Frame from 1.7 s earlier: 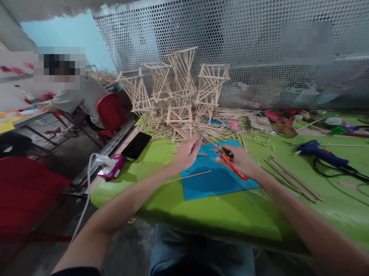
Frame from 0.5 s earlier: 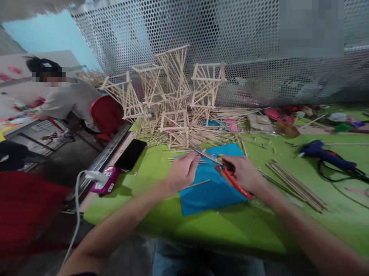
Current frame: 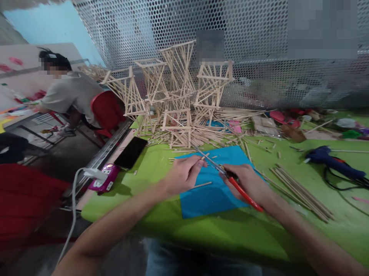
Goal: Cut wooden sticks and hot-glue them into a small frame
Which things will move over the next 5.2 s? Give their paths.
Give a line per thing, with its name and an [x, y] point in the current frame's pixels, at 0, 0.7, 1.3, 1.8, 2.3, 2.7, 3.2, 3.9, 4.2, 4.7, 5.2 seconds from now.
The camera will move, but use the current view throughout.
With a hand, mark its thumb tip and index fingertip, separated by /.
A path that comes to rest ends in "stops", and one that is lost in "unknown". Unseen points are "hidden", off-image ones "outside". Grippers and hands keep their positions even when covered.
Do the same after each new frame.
scissors with red and yellow handles: [225, 174] [225, 172] [224, 170] [224, 169] [225, 166] [227, 170] [226, 167] [225, 164] [224, 165] [224, 168] [226, 169]
short wooden stick: [203, 158] [198, 153] [201, 160] [201, 160] [201, 156] [202, 159] [198, 150] [206, 163] [209, 165] [205, 163] [204, 159]
left hand: [202, 162]/[207, 166] [202, 155]/[204, 157] [205, 162]/[207, 170] [202, 164]/[203, 171] [204, 156]/[206, 162] [204, 162]/[205, 168] [199, 155]/[201, 157] [202, 167]/[209, 162] [205, 169]/[211, 166] [204, 167]/[208, 167] [203, 164]/[205, 167]

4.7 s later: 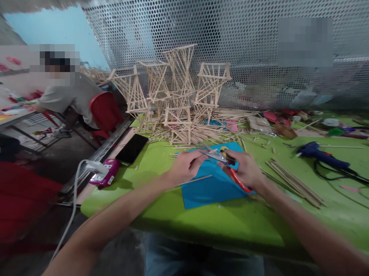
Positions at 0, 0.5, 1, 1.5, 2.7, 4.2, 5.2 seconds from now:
scissors with red and yellow handles: [224, 160] [225, 161] [228, 163] [234, 154] [224, 156] [222, 161] [223, 161]
short wooden stick: [206, 154] [205, 150] [205, 151] [189, 136] [199, 150] [204, 154] [201, 147]
left hand: [205, 157]/[209, 159] [205, 154]/[206, 158] [204, 154]/[208, 157] [191, 139]/[196, 144] [203, 151]/[204, 152] [206, 156]/[206, 161] [202, 148]/[205, 155]
right hand: [222, 166]/[232, 166] [219, 166]/[232, 168] [219, 171]/[227, 173] [224, 162]/[228, 160] [218, 164]/[229, 161] [217, 166]/[227, 166] [216, 167]/[224, 173]

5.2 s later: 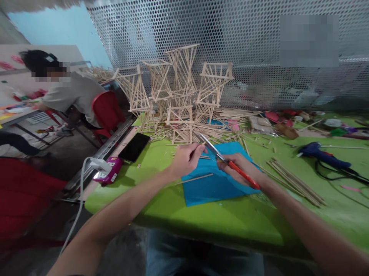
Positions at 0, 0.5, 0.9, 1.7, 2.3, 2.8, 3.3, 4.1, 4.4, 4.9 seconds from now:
scissors with red and yellow handles: [224, 160] [227, 160] [239, 146] [222, 153] [222, 155] [225, 158] stops
short wooden stick: [202, 146] [203, 145] [192, 134] [202, 150] [203, 153] [203, 155] [203, 151] [202, 151] [205, 149] [202, 145]
left hand: [204, 147]/[206, 154] [203, 148]/[205, 153] [193, 136]/[196, 136] [206, 151]/[208, 151] [208, 155]/[211, 156] [209, 157]/[212, 164] [208, 154]/[210, 162] [205, 153]/[202, 161] [206, 151]/[205, 157] [205, 147]/[206, 153]
right hand: [217, 165]/[225, 172] [220, 169]/[225, 171] [232, 149]/[244, 153] [219, 163]/[228, 157] [218, 166]/[226, 159] [221, 166]/[232, 162] [223, 165]/[235, 165] [217, 164]/[228, 163] [221, 164]/[231, 167] [218, 161]/[228, 164]

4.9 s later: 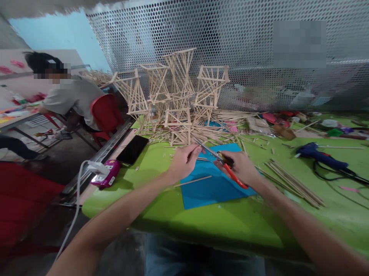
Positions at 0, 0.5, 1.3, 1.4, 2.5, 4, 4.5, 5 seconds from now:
scissors with red and yellow handles: [221, 160] [223, 162] [237, 147] [237, 146] [221, 158] [234, 148] [235, 151] [235, 152]
short wooden stick: [200, 146] [202, 149] [190, 134] [192, 136] [203, 156] hidden hidden hidden
left hand: [202, 149]/[204, 155] [204, 152]/[205, 157] [192, 137]/[193, 141] [193, 138]/[195, 142] [207, 158]/[208, 158] [204, 156]/[211, 158] [199, 261]/[220, 223] [226, 225]/[231, 196]
right hand: [216, 163]/[226, 165] [220, 165]/[228, 168] [230, 150]/[237, 152] [228, 152]/[234, 148] [216, 166]/[222, 158] [227, 153]/[231, 155] [227, 154]/[234, 158] [226, 155]/[235, 158]

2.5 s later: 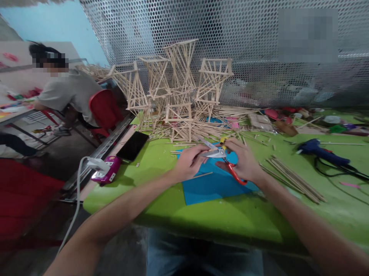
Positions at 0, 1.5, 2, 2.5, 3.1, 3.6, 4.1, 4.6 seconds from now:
scissors with red and yellow handles: [223, 154] [236, 145] [237, 147] [237, 148] [225, 153] [224, 151] [224, 154] [223, 154]
short wooden stick: [205, 153] hidden hidden hidden [203, 138] [202, 145] [207, 151] [208, 152]
left hand: [209, 154]/[210, 155] [207, 152]/[214, 154] [201, 256]/[224, 220] [231, 222]/[235, 192] [206, 142]/[205, 146] [205, 148]/[206, 148] [206, 154]/[211, 153] [208, 156]/[212, 155]
right hand: [217, 162]/[223, 154] [228, 149]/[232, 151] [228, 150]/[235, 154] [228, 151]/[237, 155] [221, 155]/[232, 158] [221, 157]/[230, 156] [219, 161]/[225, 154] [220, 161]/[224, 153]

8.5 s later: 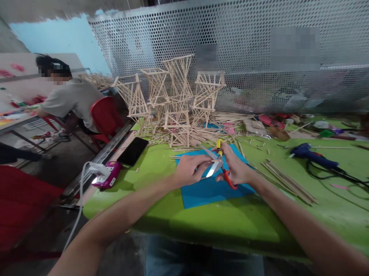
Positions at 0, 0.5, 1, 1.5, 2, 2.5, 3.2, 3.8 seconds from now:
short wooden stick: [210, 160] [207, 157] [207, 157] [201, 154] [202, 153] [203, 150] stops
left hand: [209, 164]/[213, 163] [201, 163]/[210, 159] [202, 161]/[209, 159] [202, 155]/[205, 158] [201, 155]/[206, 153] [202, 152]/[204, 153] stops
right hand: [214, 180]/[215, 144] [214, 166]/[220, 157] [220, 166]/[227, 164] [217, 164]/[227, 163] [208, 169]/[213, 158] [216, 168]/[223, 170] [217, 172]/[215, 173] [217, 171]/[217, 171]

